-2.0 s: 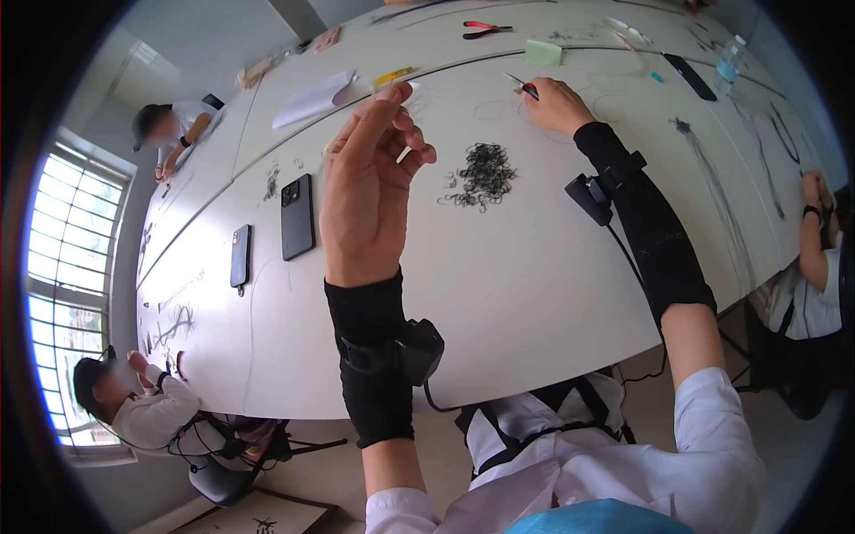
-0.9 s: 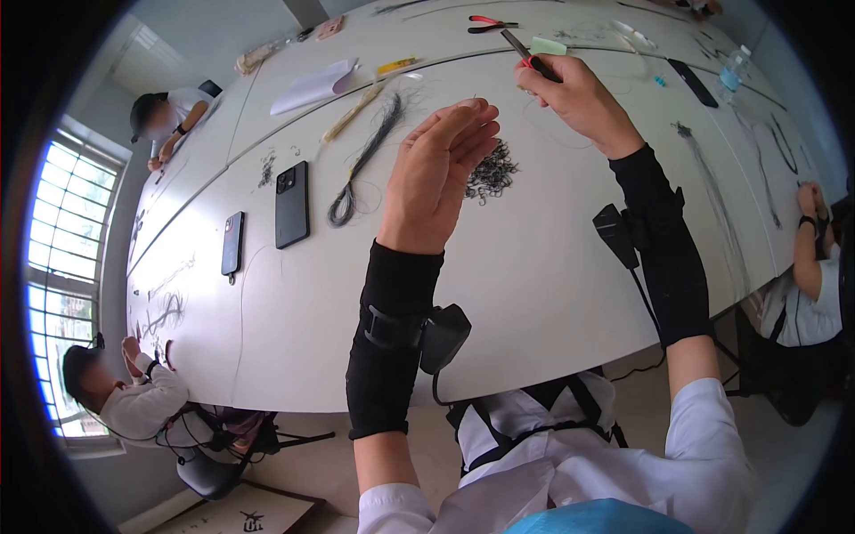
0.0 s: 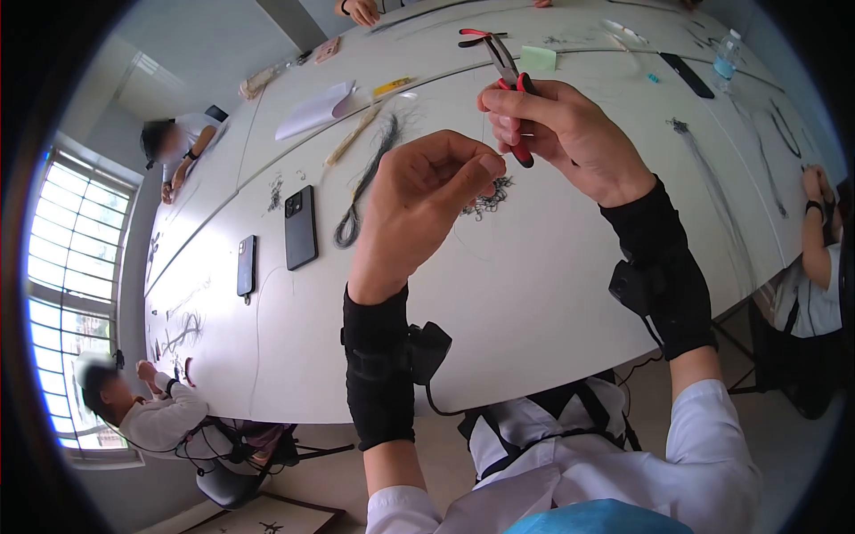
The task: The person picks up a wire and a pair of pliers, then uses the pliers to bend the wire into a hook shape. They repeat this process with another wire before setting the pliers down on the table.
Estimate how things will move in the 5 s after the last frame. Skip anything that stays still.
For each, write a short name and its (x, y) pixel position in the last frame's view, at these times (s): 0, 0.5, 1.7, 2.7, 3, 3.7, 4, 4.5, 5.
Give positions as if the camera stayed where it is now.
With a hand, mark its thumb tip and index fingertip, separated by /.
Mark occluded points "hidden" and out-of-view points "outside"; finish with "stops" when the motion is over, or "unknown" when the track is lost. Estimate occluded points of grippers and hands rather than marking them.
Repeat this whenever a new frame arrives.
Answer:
red and black needle-nose pliers: (514, 87) (508, 90) (501, 99) (510, 94) (512, 91) (504, 97) (507, 96) stops
small metal wire hook: hidden hidden (457, 119) (468, 119) (467, 115) (474, 128) (481, 131) (482, 130) (473, 129)
thin wire strand: hidden (492, 232) (487, 249) (503, 250) stops
left hand: (493, 159)/(495, 170) (422, 124)/(442, 119) (439, 128)/(454, 123) (445, 128)/(459, 119) (441, 123)/(459, 115) (458, 131)/(477, 131) (467, 134)/(483, 135) (470, 136)/(482, 140) (462, 134)/(473, 143)
right hand: (497, 91)/(485, 122) (484, 104)/(492, 131) (469, 126)/(475, 120) (481, 111)/(480, 118) (483, 107)/(485, 114) (474, 114)/(477, 120) (482, 117)/(481, 121) (484, 113)/(481, 122) (485, 109)/(482, 117)

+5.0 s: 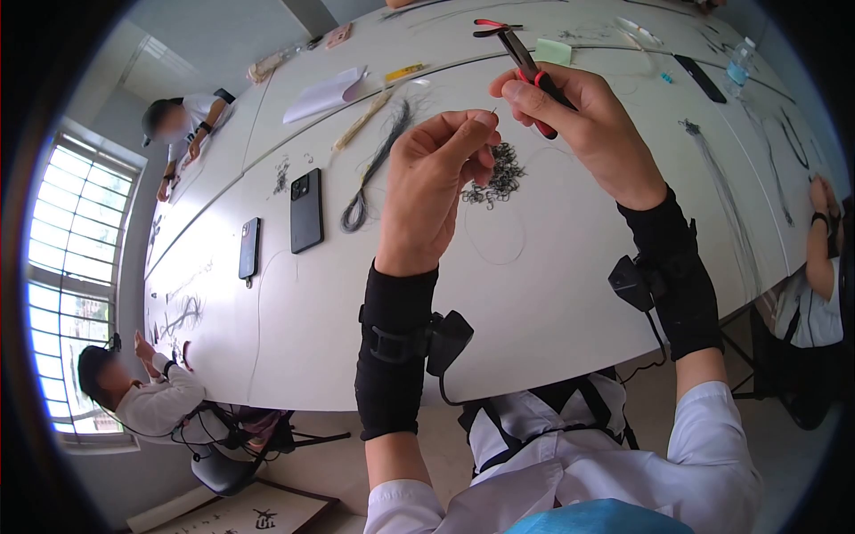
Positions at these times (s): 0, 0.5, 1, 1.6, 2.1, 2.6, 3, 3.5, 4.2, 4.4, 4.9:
red and black needle-nose pliers: (533, 77) (527, 84) (507, 105) (508, 132) (603, 61) (593, 85) (585, 86) (607, 60) (533, 95) (517, 116) (538, 86)
small metal wire hook: (496, 113) (485, 108) (442, 82) (378, 76) (371, 135) (514, 152) (536, 161) (457, 144) (485, 145) (488, 150) (469, 132)
thin wire strand: (520, 240) (521, 239) (522, 236) (459, 165) (394, 200) (513, 251) (525, 236) (431, 206) (461, 214) stops
left hand: (484, 118)/(494, 128) (475, 112)/(482, 119) (431, 96)/(450, 94) (368, 89)/(393, 92) (368, 134)/(369, 142) (504, 155)/(506, 157) (527, 163)/(529, 164) (443, 154)/(443, 147) (470, 158)/(471, 149) (472, 160)/(472, 148) (456, 137)/(449, 131)
right hand: (510, 94)/(504, 103) (503, 97)/(493, 107) (493, 111)/(479, 133) (502, 113)/(489, 145) (591, 47)/(567, 53) (600, 91)/(558, 111) (591, 101)/(556, 117) (588, 72)/(581, 80) (508, 116)/(504, 124) (491, 144)/(498, 158) (512, 104)/(516, 120)

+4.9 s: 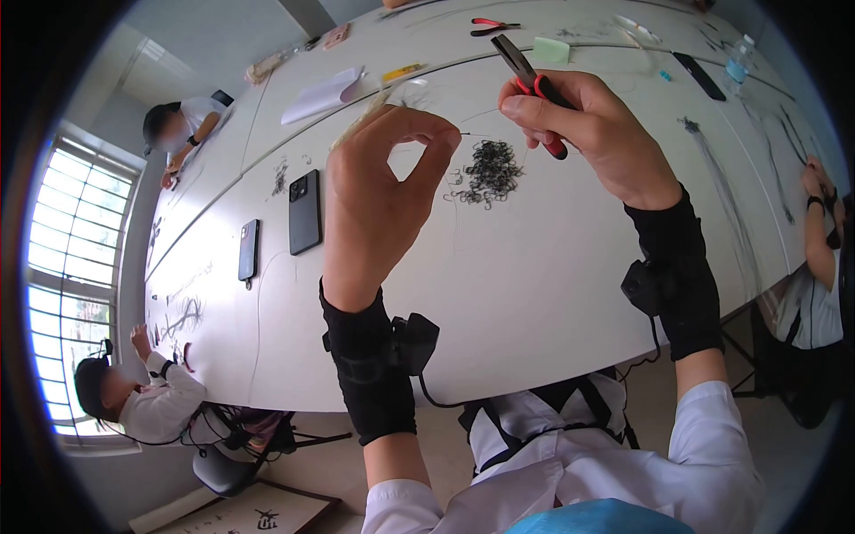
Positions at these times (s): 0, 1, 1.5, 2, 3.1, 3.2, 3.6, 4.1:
red and black needle-nose pliers: (533, 87) (528, 89) (527, 90) (519, 98) (510, 104) stops
thin wire strand: (454, 220) (465, 221) (471, 226) (473, 234) stops
left hand: (451, 139)/(444, 133) (462, 138)/(455, 130) (464, 134)/(455, 125) (458, 138)/(453, 129) (466, 137)/(462, 130) stops
right hand: (507, 105)/(511, 121) (498, 109)/(504, 124) (496, 108)/(499, 122) (493, 116)/(497, 131) (486, 122)/(493, 142) stops

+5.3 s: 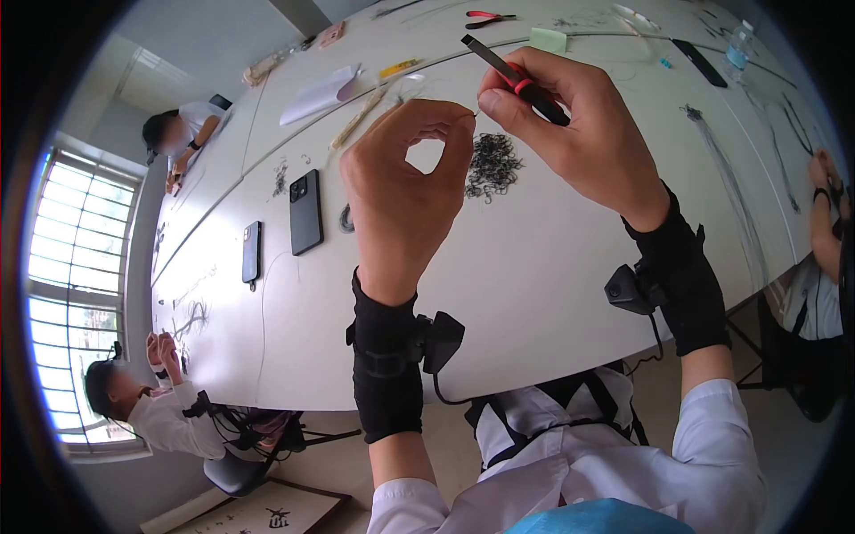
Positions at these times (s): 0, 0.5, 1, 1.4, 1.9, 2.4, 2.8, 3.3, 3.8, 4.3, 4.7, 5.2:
red and black needle-nose pliers: (517, 80) (521, 74) (517, 83) (551, 46) (522, 75) (524, 74) (514, 83) (509, 90) (506, 89) stops
thin wire strand: (488, 214) (496, 213) (483, 213) (492, 99) (488, 233) (483, 220) (485, 227) (492, 233) (495, 239) (495, 239) (496, 231) (496, 232)
right hand: (489, 101)/(501, 98) (493, 98)/(495, 105) (489, 110)/(490, 119) (529, 58)/(523, 75) (495, 97)/(500, 113) (497, 92)/(497, 112) (492, 106)/(497, 119) (487, 108)/(502, 136) (488, 104)/(511, 137) (486, 108)/(504, 135) (488, 102)/(496, 125) (485, 102)/(490, 123)

